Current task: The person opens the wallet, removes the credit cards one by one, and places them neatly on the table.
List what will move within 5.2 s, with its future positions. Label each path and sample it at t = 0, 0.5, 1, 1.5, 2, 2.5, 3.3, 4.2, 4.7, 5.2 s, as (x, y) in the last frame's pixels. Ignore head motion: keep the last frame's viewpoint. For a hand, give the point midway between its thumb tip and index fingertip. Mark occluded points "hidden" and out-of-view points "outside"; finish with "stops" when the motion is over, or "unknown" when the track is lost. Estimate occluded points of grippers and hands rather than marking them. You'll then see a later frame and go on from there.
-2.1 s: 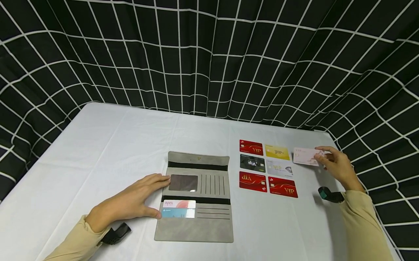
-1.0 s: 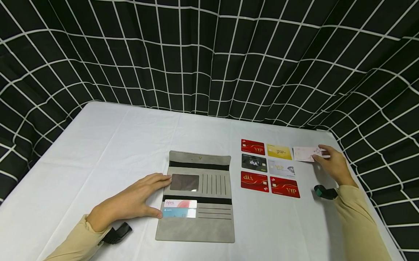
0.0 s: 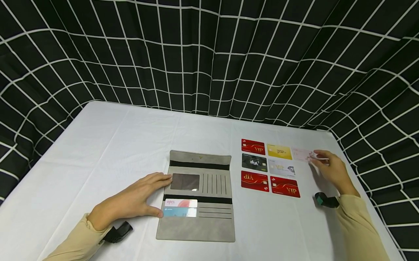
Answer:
right hand: (317, 155) (313, 157) (304, 160) (285, 165) (262, 172) (236, 184) (215, 191) (197, 199) (195, 202) (191, 202)

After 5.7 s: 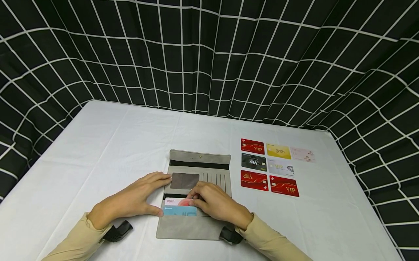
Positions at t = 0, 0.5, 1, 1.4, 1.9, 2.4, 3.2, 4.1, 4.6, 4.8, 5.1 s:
pink card with red circle: (181, 202) (181, 202) (181, 200) (181, 199) (181, 196) (183, 194) (205, 187) (237, 181) (255, 178) (262, 176) (272, 174)
right hand: (192, 202) (192, 200) (192, 195) (192, 193) (193, 192) (195, 190) (215, 185) (247, 177) (267, 174) (274, 173) (284, 172)

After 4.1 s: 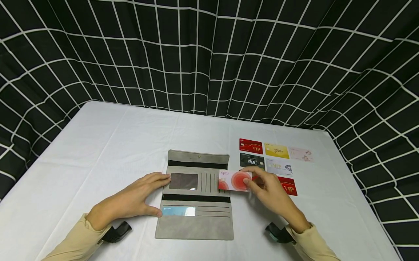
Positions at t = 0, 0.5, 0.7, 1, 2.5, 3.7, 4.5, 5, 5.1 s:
pink card with red circle: (235, 181) (253, 178) (261, 176) (270, 174) (305, 170) (308, 171) (306, 172) stops
right hand: (246, 177) (265, 174) (272, 172) (282, 171) (319, 165) (321, 165) (320, 167) (316, 167) (314, 166)

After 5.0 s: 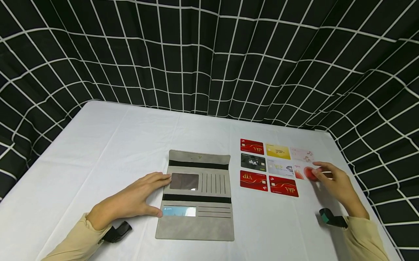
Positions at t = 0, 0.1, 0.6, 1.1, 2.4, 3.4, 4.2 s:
right hand: (317, 168) (315, 167) (304, 168) (288, 172) (242, 188) (214, 203) (197, 210)

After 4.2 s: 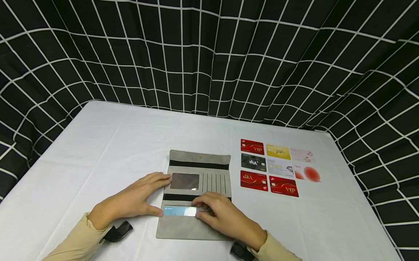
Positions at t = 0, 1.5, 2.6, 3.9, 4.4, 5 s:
light blue VIP card: (180, 211) (180, 211) (180, 210) (183, 202) (197, 199) (220, 193)
right hand: (197, 210) (194, 206) (192, 210) (196, 199) (208, 195) (231, 189)

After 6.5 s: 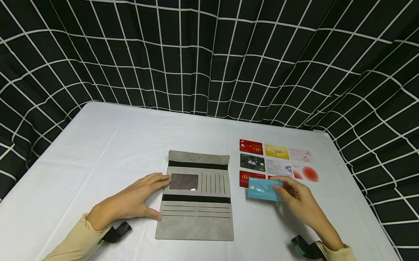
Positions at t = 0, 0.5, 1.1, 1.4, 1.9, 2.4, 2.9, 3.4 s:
light blue VIP card: (265, 189) (281, 188) (299, 186) (304, 187) (313, 189) (313, 191) stops
right hand: (277, 183) (294, 180) (313, 179) (317, 180) (324, 182) stops

